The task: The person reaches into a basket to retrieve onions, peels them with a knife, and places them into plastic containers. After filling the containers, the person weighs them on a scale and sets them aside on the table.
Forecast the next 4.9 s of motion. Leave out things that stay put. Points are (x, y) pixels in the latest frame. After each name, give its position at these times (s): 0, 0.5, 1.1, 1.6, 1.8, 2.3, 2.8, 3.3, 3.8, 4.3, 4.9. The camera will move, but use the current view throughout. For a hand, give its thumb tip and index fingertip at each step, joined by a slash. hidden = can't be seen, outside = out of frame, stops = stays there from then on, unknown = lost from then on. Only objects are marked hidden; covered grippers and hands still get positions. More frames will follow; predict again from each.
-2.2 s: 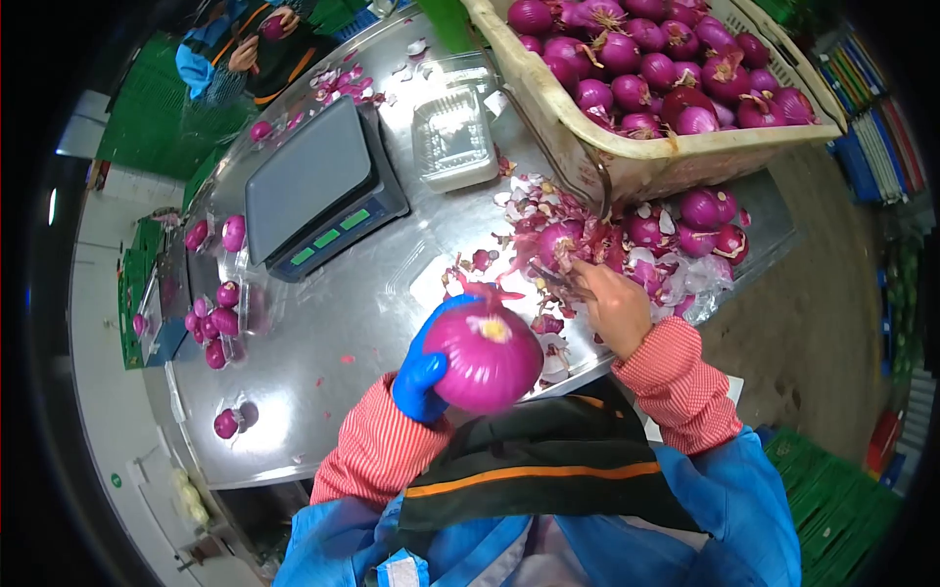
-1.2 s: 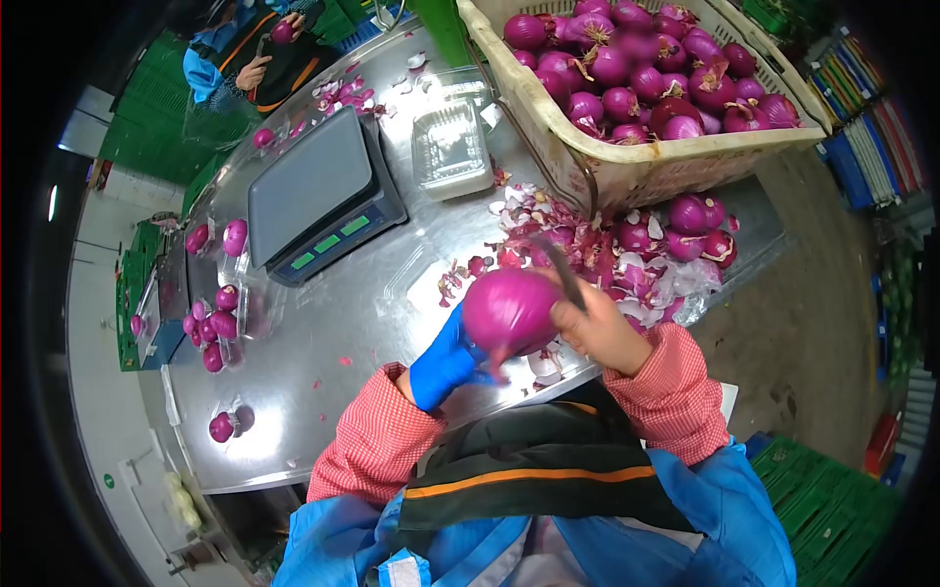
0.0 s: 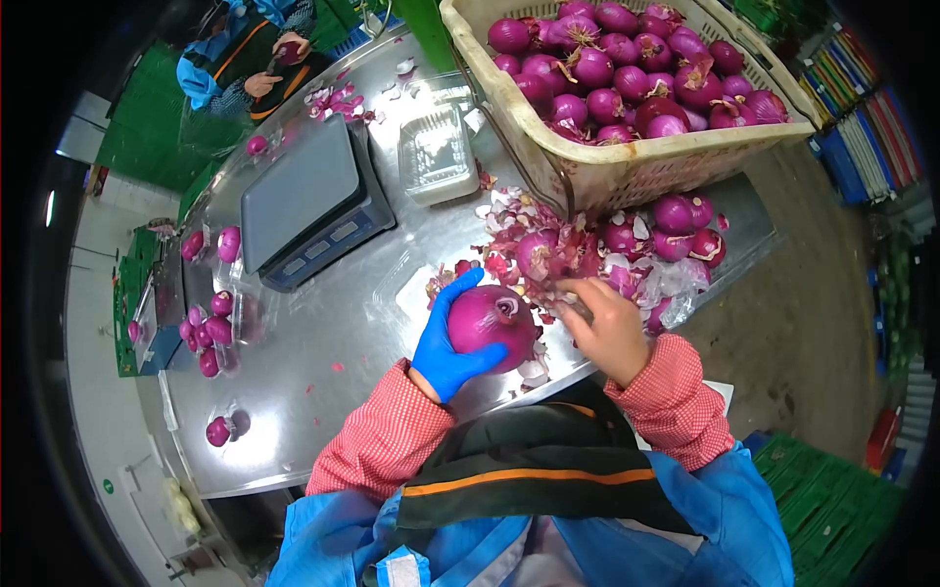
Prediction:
large red onion: (491, 327) (429, 309) (299, 344) (238, 334) stops
flattened dark red onion: hidden hidden hidden hidden hidden hidden hidden hidden hidden (592, 33) (489, 323)
curved peeling knife: (555, 295) (496, 304) (448, 295) (386, 201) (415, 189) (379, 296) (441, 358) (525, 325) (544, 334) (616, 294) (502, 318)
clear plastic container: (425, 293) (409, 292) (303, 348) (242, 338) stops
clear plastic container: (436, 154) (436, 154) (436, 154) (436, 154) (436, 151) (408, 233) (441, 292) (458, 283) stops
left hand: (505, 356)/(476, 278) (433, 323)/(395, 286) (308, 364)/(288, 363) (245, 339)/(239, 356) (240, 341)/(229, 356) (241, 293)/(222, 274) (511, 84)/(526, 49) (563, 93)/(572, 74) (563, 98)/(573, 74) outside/(597, 10) (493, 348)/(494, 280)
right hand: (564, 312)/(566, 282) (488, 336)/(487, 321) (449, 327)/(452, 326) (409, 208)/(401, 182) (442, 193)/(440, 180) (417, 277)/(415, 270) (463, 365)/(474, 330) (557, 310)/(559, 299) (578, 322)/(578, 313) (620, 294)/(618, 281) (555, 306)/(543, 276)

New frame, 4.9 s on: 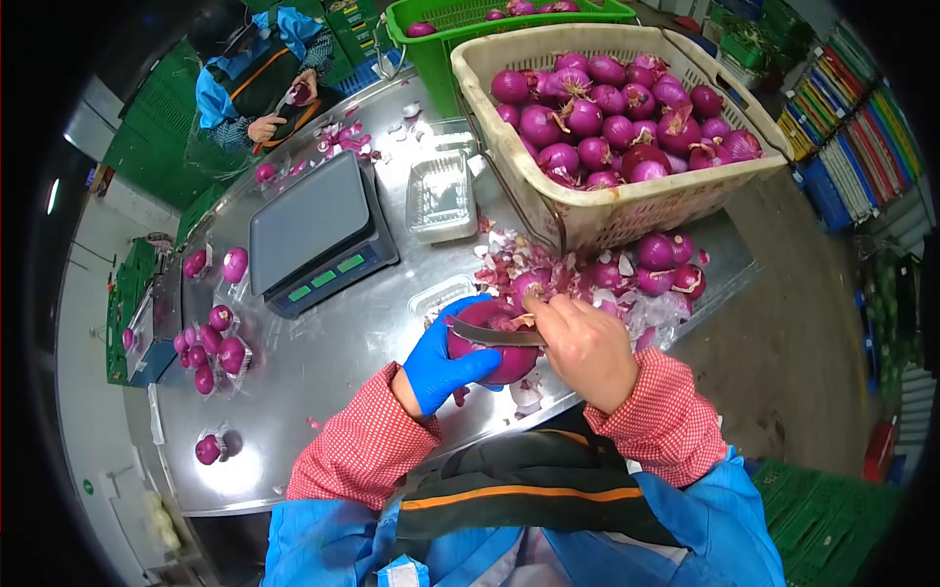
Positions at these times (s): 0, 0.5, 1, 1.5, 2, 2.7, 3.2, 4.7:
flattened dark red onion: (493, 340) (505, 336) (547, 310) (513, 336) (514, 325) (488, 345) (338, 362) (303, 396)
curved peeling knife: (504, 338) (556, 320) (604, 285) (527, 336) (548, 321) (571, 301) (466, 364) (396, 377)
clear plastic container: (446, 308) (446, 308) (446, 308) (446, 308) (446, 308) (446, 308) (448, 318) (398, 308)
left hand: (498, 360)/(497, 305) (511, 360)/(494, 292) (537, 347)/(518, 285) (518, 355)/(503, 299) (531, 350)/(499, 288) (485, 353)/(483, 312) (330, 357)/(325, 348) (297, 392)/(293, 385)
right hand: (550, 328)/(540, 301) (583, 326)/(580, 294) (579, 319)/(566, 290) (567, 330)/(557, 309) (569, 329)/(567, 307) (584, 315)/(585, 292) (491, 365)/(486, 354) (428, 367)/(429, 366)

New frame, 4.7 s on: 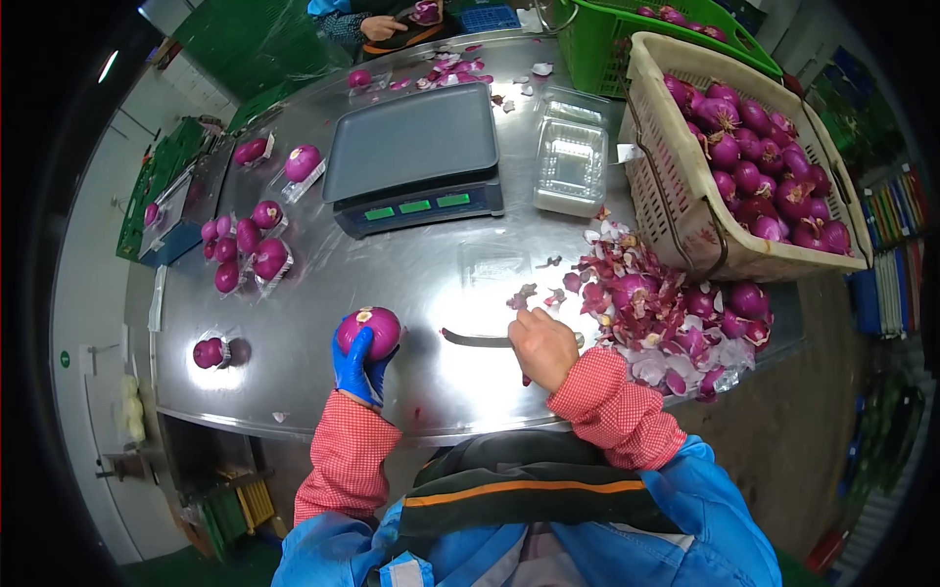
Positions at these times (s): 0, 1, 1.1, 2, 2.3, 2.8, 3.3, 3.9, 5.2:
flattened dark red onion: (369, 335) (303, 344) (302, 338) (393, 320) stops
pale purple onion: (767, 229) (767, 229) (767, 229) (767, 229) (767, 229) (809, 196) (688, 294) (585, 327) (578, 350)
curved peeling knife: (483, 340) (405, 386) (410, 383) (608, 359) (667, 349) (734, 341) (697, 319) (621, 341) (591, 356)
clear plastic container: hidden (420, 310) (421, 314) (400, 322) stops
left hand: (363, 328)/(351, 316) (296, 341)/(286, 334) (303, 336)/(285, 322) (745, 202)/(773, 162) (756, 249)/(776, 236) (817, 223)/(808, 173) (704, 340)/(704, 257) (601, 368)/(596, 281) (594, 381)/(598, 336)
right hand: (522, 340)/(524, 340) (428, 358)/(424, 346) (432, 373)/(427, 353) (624, 362)/(630, 350) (677, 353)/(682, 344) (737, 344)/(737, 336) (726, 324)/(733, 299) (645, 349)/(648, 327) (624, 361)/(627, 339)

